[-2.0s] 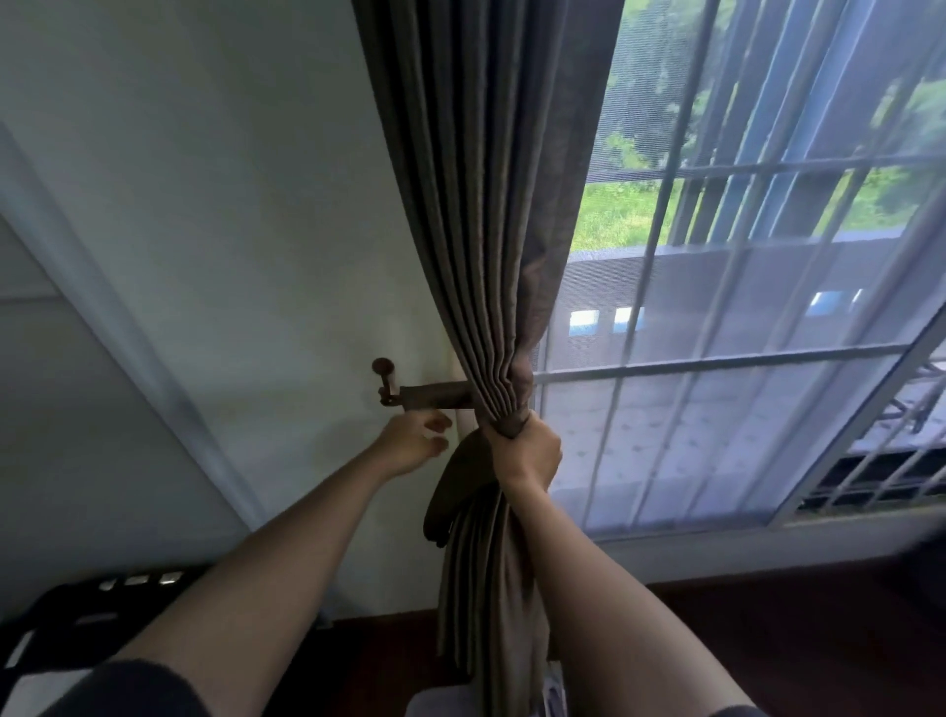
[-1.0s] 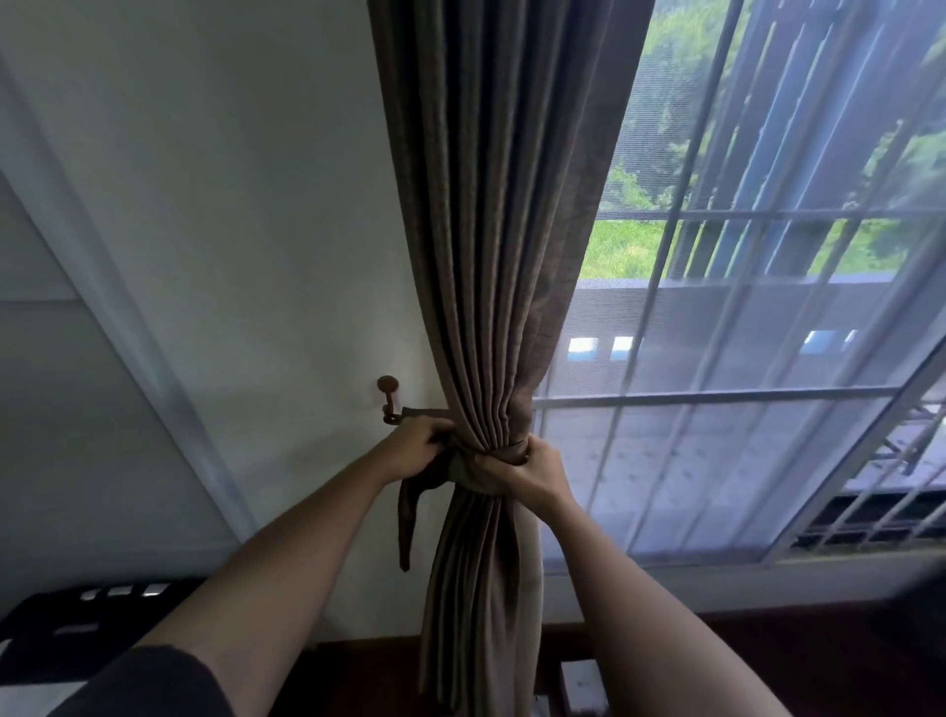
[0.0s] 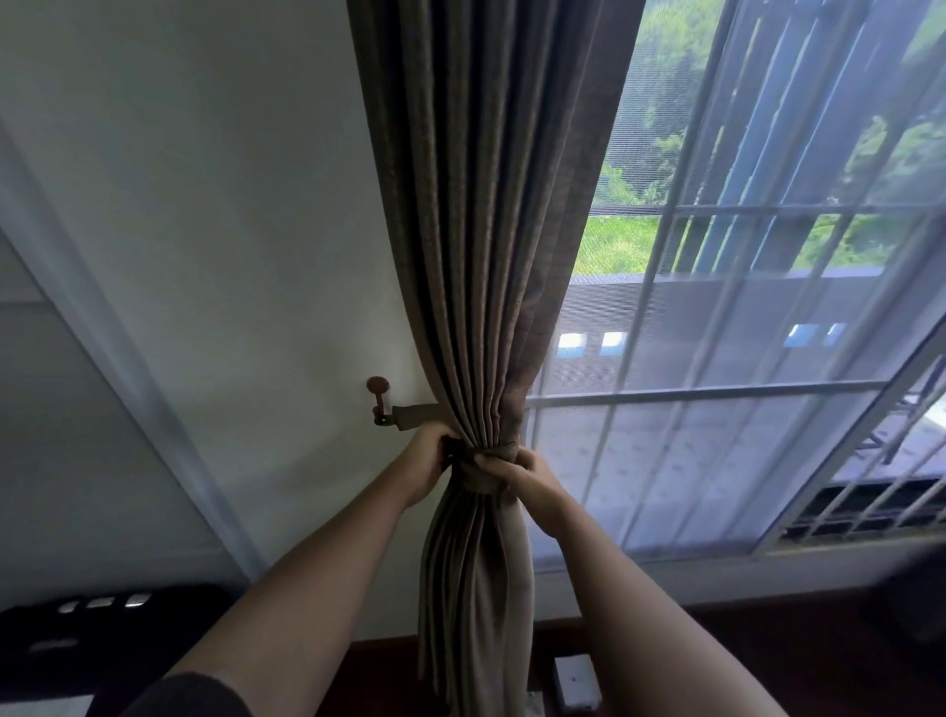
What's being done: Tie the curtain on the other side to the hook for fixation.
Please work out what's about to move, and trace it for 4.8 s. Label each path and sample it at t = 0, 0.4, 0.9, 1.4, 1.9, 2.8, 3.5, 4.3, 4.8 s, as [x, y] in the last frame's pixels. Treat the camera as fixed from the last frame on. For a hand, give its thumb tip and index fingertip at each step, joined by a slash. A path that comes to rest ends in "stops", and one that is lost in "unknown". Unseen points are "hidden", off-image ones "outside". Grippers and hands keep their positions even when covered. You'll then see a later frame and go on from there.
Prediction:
brown pleated curtain: [479, 310] [480, 310] [480, 312] [483, 312] [488, 314] [493, 314] [494, 311] [490, 308] [498, 308]
brown fabric tieback: [476, 475] [477, 472] [483, 472] [485, 467] [493, 462] [496, 464] [494, 449] [483, 450] [462, 452]
left hand: [459, 435]/[481, 428] [461, 420]/[487, 415] [464, 419]/[495, 415] [467, 418]/[494, 417] [479, 418]/[505, 434] [481, 427]/[495, 421] [539, 488]/[501, 489] [469, 469]/[463, 460] [391, 456]/[400, 460]
right hand: [475, 461]/[472, 456] [470, 465]/[466, 457] [478, 470]/[471, 457] [489, 477]/[493, 469] [541, 475]/[525, 439] [524, 462]/[522, 461] [506, 428]/[517, 446] [486, 422]/[507, 427] [492, 414]/[502, 421]

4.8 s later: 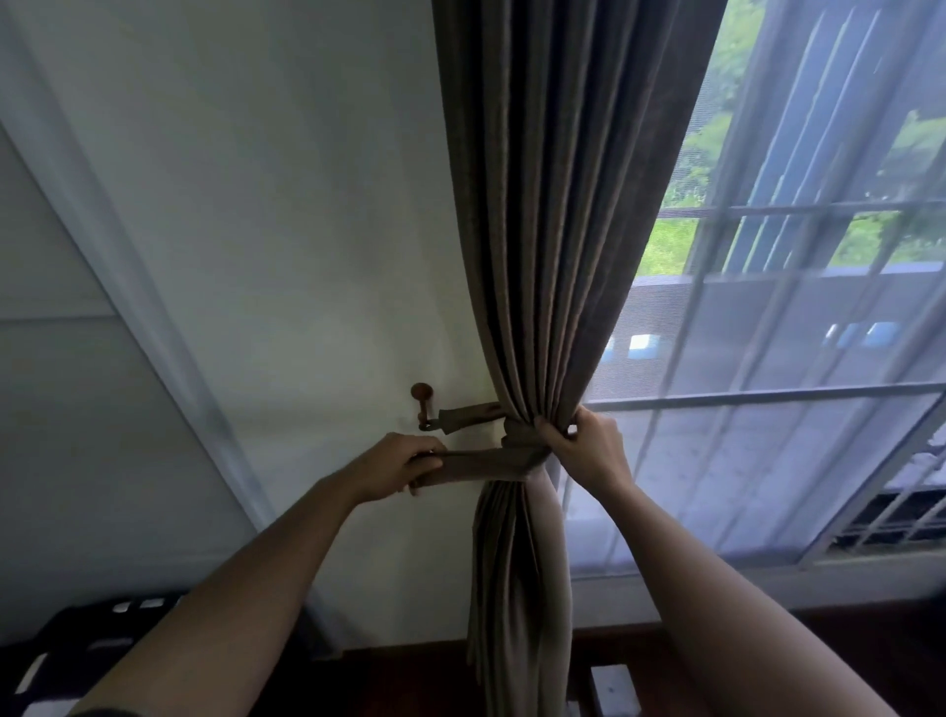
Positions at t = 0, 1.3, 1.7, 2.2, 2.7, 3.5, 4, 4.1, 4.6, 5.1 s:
brown pleated curtain: [544, 313] [542, 319] [535, 322] [526, 333] [526, 345] [506, 363] [519, 355] [512, 356] [493, 358] [503, 354]
left hand: [440, 462]/[448, 466] [430, 418]/[428, 418] [424, 434]/[422, 422] [486, 513]/[494, 497] [503, 529]/[493, 531] [501, 528]/[487, 520] [516, 521]/[498, 506] [513, 532]/[490, 502] [447, 542]/[450, 526] [477, 530]/[463, 514]
right hand: [540, 420]/[548, 427] [537, 423]/[544, 428] [531, 438]/[542, 421] [519, 514]/[537, 496] [558, 487]/[549, 484] [516, 545]/[529, 540] [544, 511]/[546, 487] [532, 539]/[544, 490] [519, 508]/[536, 514] [524, 529]/[538, 514]

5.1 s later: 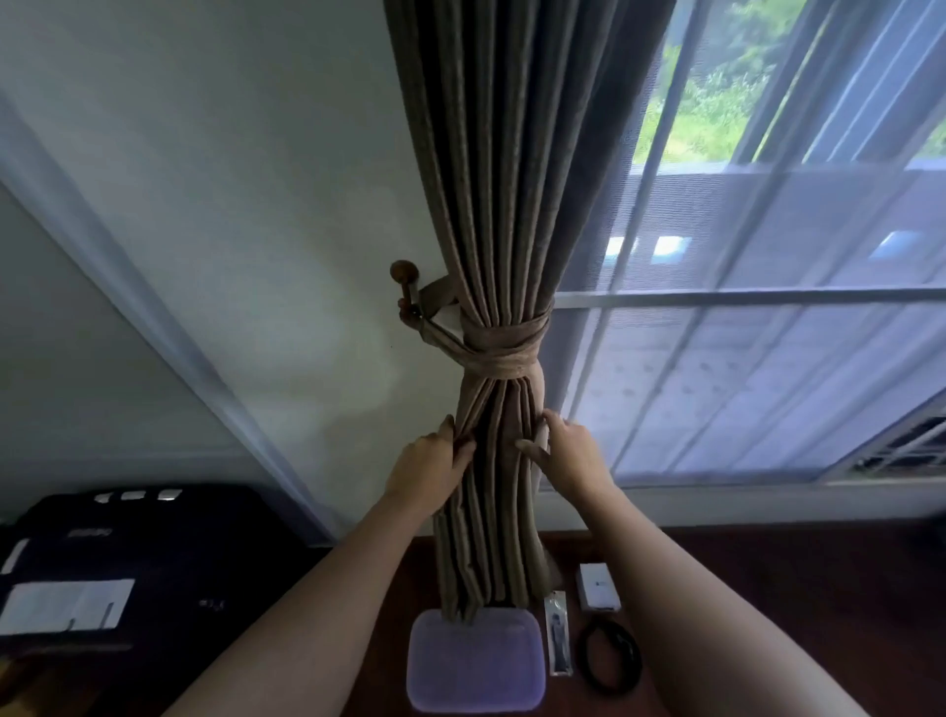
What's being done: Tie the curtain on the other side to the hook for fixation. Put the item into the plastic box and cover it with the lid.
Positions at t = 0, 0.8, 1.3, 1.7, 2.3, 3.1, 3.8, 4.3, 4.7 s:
brown pleated curtain: [510, 229] [482, 551] stops
clear purple plastic box: [476, 665] [476, 665] [476, 665] [474, 671] outside outside stops
clear purple plastic lid: [476, 659] [476, 659] [476, 659] [473, 667] outside outside outside outside [563, 710]
left hand: [469, 439]/[453, 420] [441, 707]/[420, 684] [423, 669]/[402, 665] [412, 671]/[406, 679] outside outside/[548, 711] outside/[560, 713] outside/[560, 716] outside/[503, 710]
right hand: [523, 439]/[540, 423] [580, 679]/[589, 666] [525, 656]/[551, 634] [524, 659]/[540, 643] outside outside outside outside [622, 678]/[635, 649]

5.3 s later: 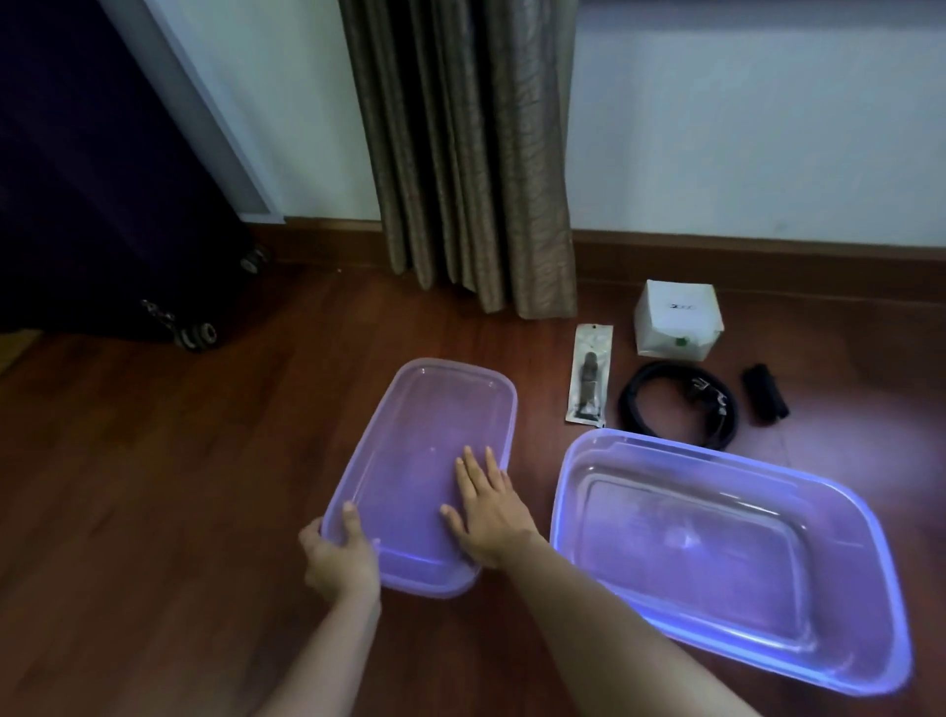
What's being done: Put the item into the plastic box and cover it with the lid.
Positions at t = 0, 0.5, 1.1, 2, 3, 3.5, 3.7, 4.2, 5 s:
clear purple plastic box: [717, 554] [717, 554] [722, 555] [709, 553] [730, 575] [718, 556] stops
clear purple plastic lid: [426, 473] [444, 469] [450, 456] stops
small white cardboard box: [678, 319] [678, 319] [678, 319] [686, 316] [715, 494] [650, 518] [663, 518] [697, 511] [697, 511]
coiled black cable: [677, 407] [677, 407] [677, 407] [677, 407] [677, 407] [677, 407] [677, 407] [677, 407] [747, 363]
left hand: [349, 505]/[330, 522] [377, 511]/[349, 534] [568, 475]/[561, 442] [690, 325]/[661, 298] [682, 541]/[671, 479] [654, 545]/[603, 485] [678, 548]/[614, 475] [695, 397]/[723, 355] [719, 338]/[730, 324]
right hand: [445, 502]/[462, 454] [470, 485]/[481, 438] [832, 531]/[863, 494] [860, 551]/[880, 492] [851, 549]/[856, 487] [852, 540]/[854, 484] [850, 535]/[854, 485] [851, 528]/[856, 484] [858, 518]/[851, 484]

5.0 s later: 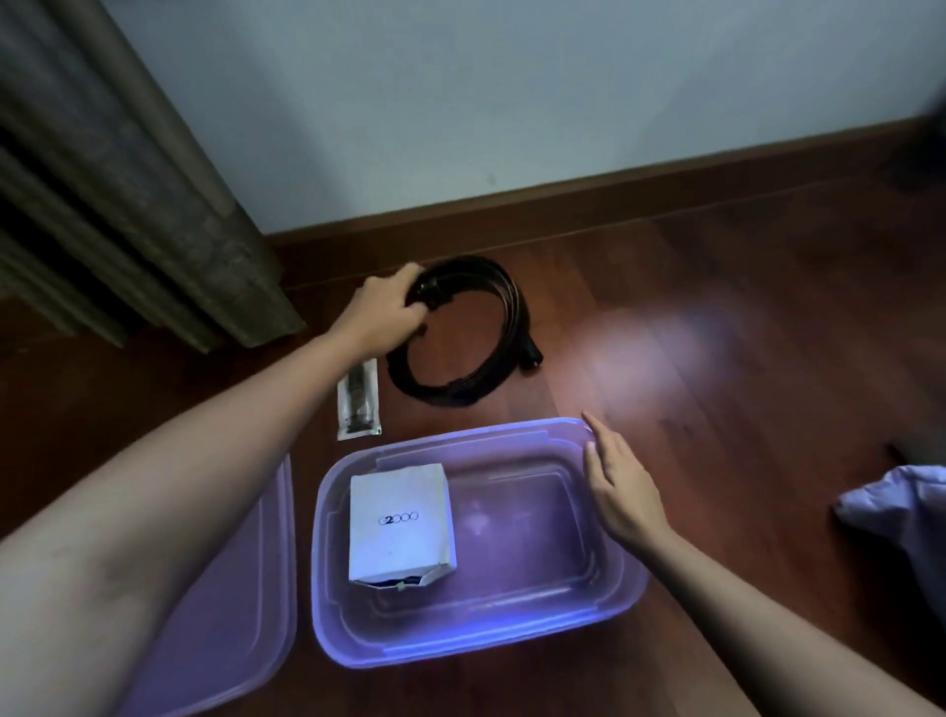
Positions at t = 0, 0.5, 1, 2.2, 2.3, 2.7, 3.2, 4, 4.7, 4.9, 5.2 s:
coiled black cable: [458, 331] [536, 508] [529, 517] stops
small black cylindrical device: [529, 352] [529, 352] [529, 352] [528, 332] [534, 327] [535, 502] [522, 512] stops
tool in white plastic packet: [358, 396] [358, 396] [358, 396] [358, 396] [358, 396] [358, 396] [358, 396] [378, 353] [478, 571] [462, 595] [466, 581]
left hand: [426, 314]/[436, 295] [510, 459]/[501, 434] [486, 469]/[483, 461] [534, 350]/[518, 313] [546, 346]/[523, 304] [528, 527]/[528, 475] [498, 418]/[478, 414] [389, 388]/[365, 351] [405, 595]/[445, 589] [396, 614]/[428, 606] [411, 598]/[417, 598]

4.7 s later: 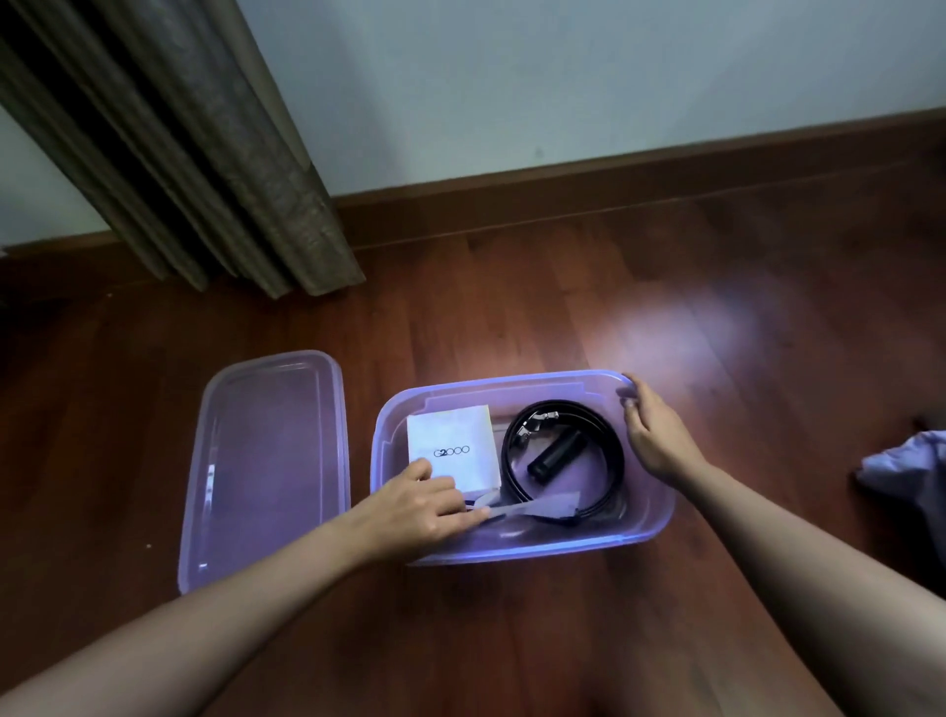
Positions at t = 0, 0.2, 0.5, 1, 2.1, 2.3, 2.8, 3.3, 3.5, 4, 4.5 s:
clear purple plastic lid: [269, 470] [269, 470] [269, 470] [269, 470] [248, 441] [301, 413] [501, 436] [517, 459] stops
tool in white plastic packet: [510, 509] [494, 530] [496, 523] [474, 531] stops
left hand: [452, 509]/[487, 508] [444, 523]/[472, 520] [456, 515]/[459, 517] [388, 436]/[386, 427] [174, 420]/[155, 412] [239, 375]/[228, 364] [475, 351]/[477, 329] [488, 383]/[497, 365] [493, 386]/[502, 363] [377, 385]/[357, 387] [393, 410]/[383, 417]
right hand: [627, 402]/[621, 377] [627, 402]/[622, 377] [627, 402]/[622, 376] [544, 347]/[557, 311] [297, 380]/[360, 339] [377, 313]/[433, 309] [632, 398]/[654, 396] [641, 452]/[672, 464] [640, 464]/[682, 475] [636, 421]/[661, 395] [634, 429]/[657, 403]

